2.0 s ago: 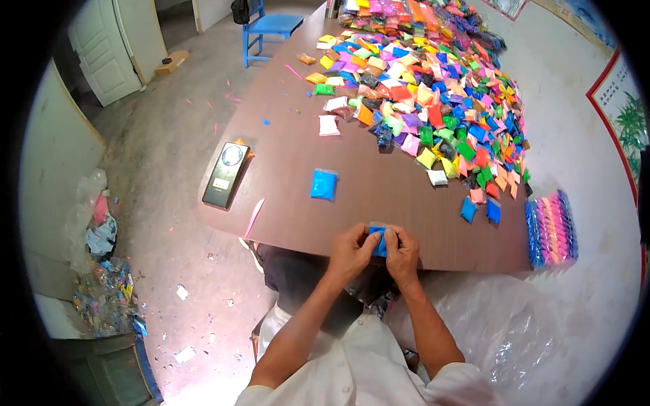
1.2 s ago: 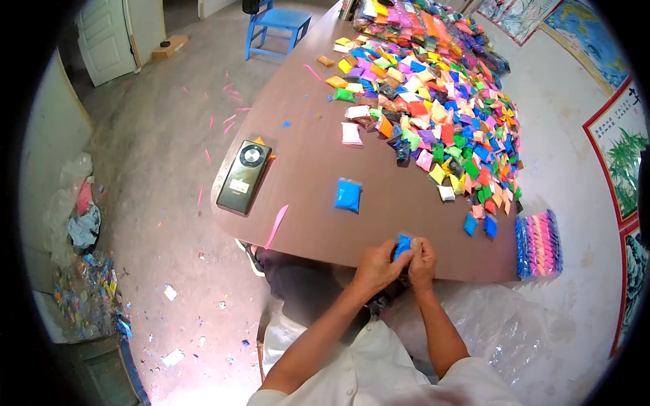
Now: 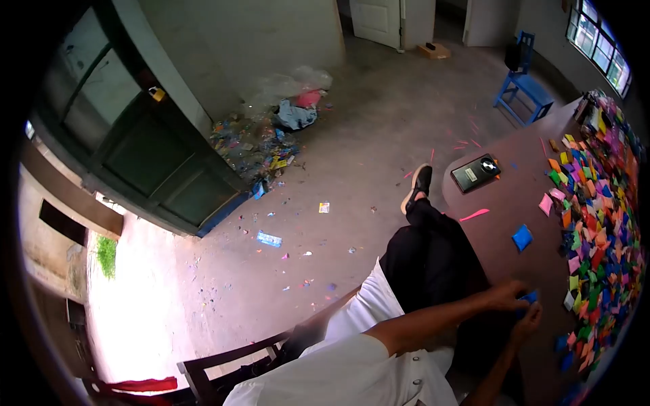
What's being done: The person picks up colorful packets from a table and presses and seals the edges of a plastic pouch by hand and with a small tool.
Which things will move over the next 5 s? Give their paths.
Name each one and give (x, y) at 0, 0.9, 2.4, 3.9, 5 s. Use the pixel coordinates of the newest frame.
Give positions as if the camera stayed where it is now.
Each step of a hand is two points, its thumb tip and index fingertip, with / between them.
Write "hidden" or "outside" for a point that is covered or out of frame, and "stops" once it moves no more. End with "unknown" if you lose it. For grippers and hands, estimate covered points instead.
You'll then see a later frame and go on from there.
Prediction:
blue clay pouch: (530, 297) (477, 273) hidden (493, 255) (488, 260)
left hand: (523, 304)/(523, 297) (476, 289)/(474, 279) (492, 256)/(486, 255) (497, 265)/(491, 262) (489, 257)/(486, 256)
right hand: (536, 305)/(531, 304) (487, 271)/(483, 268) (504, 259)/(498, 256) (505, 252)/(501, 250) (494, 261)/(495, 259)

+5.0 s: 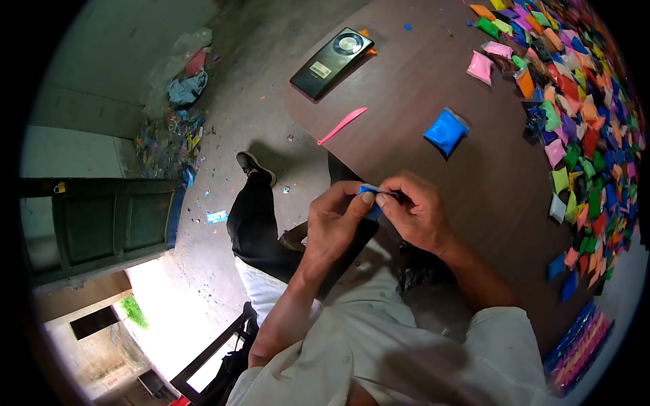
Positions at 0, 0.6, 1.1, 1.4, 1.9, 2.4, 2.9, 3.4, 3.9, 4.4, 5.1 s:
blue clay pouch: (371, 199) (368, 207) (370, 201) (370, 202) (372, 209) (377, 209) (372, 197) (369, 193) (372, 191) (357, 185) (372, 184)
left hand: (370, 194)/(371, 191) (360, 191)/(362, 190) (369, 197)/(371, 197) (361, 190)/(363, 191) (367, 197)/(365, 192) (371, 202)/(367, 198) (360, 197)/(358, 196) (366, 201)/(365, 191) (365, 202)/(366, 200) (371, 202)/(366, 185) (343, 194)/(333, 173)
right hand: (383, 199)/(385, 194) (380, 199)/(382, 195) (382, 195)/(382, 189) (380, 202)/(380, 191) (374, 208)/(381, 199) (373, 215)/(380, 205) (375, 211)/(379, 197) (378, 210)/(379, 195) (385, 198)/(382, 188) (385, 199)/(384, 177) (387, 192)/(385, 170)

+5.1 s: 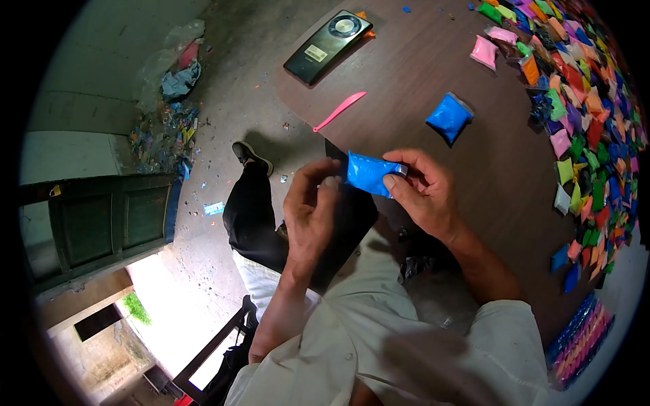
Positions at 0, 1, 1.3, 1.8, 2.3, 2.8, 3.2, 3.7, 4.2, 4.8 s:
blue clay pouch: (373, 174) (372, 172) (372, 172) (385, 155) (384, 158) (377, 164) stops
pink plastic knife tool: (339, 111) (339, 111) (339, 111) (343, 106) (373, 161) (367, 168) (379, 176) (378, 171) (348, 155) (363, 162)
left hand: (341, 184)/(331, 162) (281, 167)/(283, 169) (365, 175)/(349, 160) (339, 118)/(332, 106) (357, 175)/(353, 171) (363, 184)/(358, 175) (369, 189)/(368, 182) (371, 183)/(365, 185) (350, 167)/(343, 173) (360, 174)/(352, 180)
right hand: (389, 182)/(386, 158) (390, 178)/(388, 154) (389, 177)/(388, 154) (397, 163)/(400, 146) (395, 164)/(397, 147) (391, 172)/(387, 150) stops

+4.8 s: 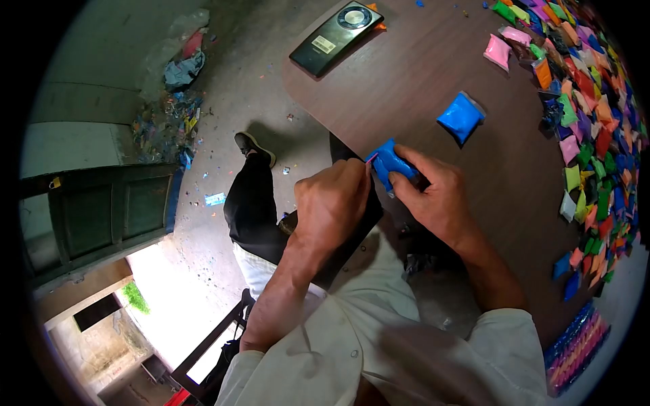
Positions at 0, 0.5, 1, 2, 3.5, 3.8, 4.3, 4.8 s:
left hand: (367, 173)/(359, 179) (370, 179)/(362, 187) (365, 171)/(353, 179) (370, 172)/(362, 177) (365, 167)/(357, 176) (366, 171)/(358, 179) (354, 161)/(348, 165) (364, 170)/(357, 172)

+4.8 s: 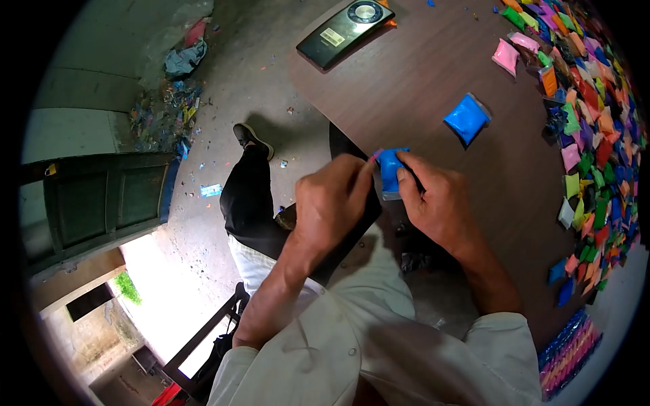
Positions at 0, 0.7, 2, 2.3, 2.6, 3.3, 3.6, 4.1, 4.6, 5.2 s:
blue clay pouch: (392, 172) (393, 173) (432, 142) (424, 143) (450, 149) (420, 217) (388, 238) (386, 273) (384, 287) (401, 325)
pink plastic knife tool: (376, 155) (371, 157) (320, 114) (272, 130) (345, 109) (353, 116) stops
left hand: (369, 166)/(362, 168) (372, 173)/(365, 176) (312, 118)/(299, 130) (265, 133)/(261, 141) (332, 120)/(330, 113) (418, 234)/(420, 190) (388, 242)/(388, 229) (383, 270)/(391, 255) (392, 286)/(396, 278) (414, 329)/(414, 319)
right hand: (402, 172)/(403, 158) (404, 170)/(402, 155) (446, 148)/(442, 130) (442, 146)/(435, 130) (471, 149)/(450, 133) (449, 214)/(425, 223) (404, 245)/(394, 234) (397, 277)/(397, 262) (401, 295)/(402, 282) (424, 328)/(422, 315)

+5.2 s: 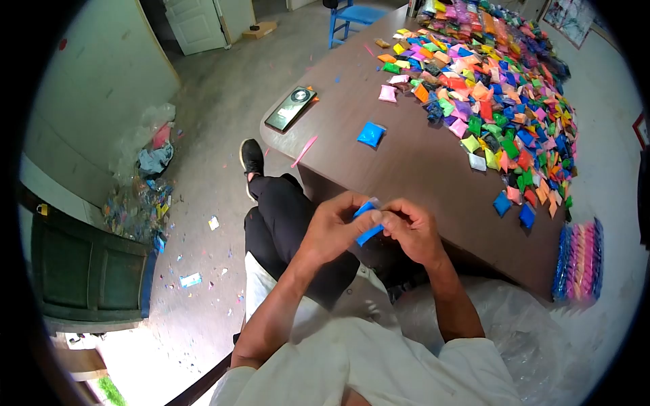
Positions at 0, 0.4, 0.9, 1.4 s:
blue clay pouch: (368, 221) (367, 201) (363, 171) (363, 174)
left hand: (373, 208)/(372, 211) (377, 211)/(372, 210) (346, 184)/(347, 167) (357, 178)/(358, 171)
right hand: (383, 217)/(379, 214) (385, 200)/(383, 199) (369, 168)/(371, 168) (374, 167)/(374, 167)

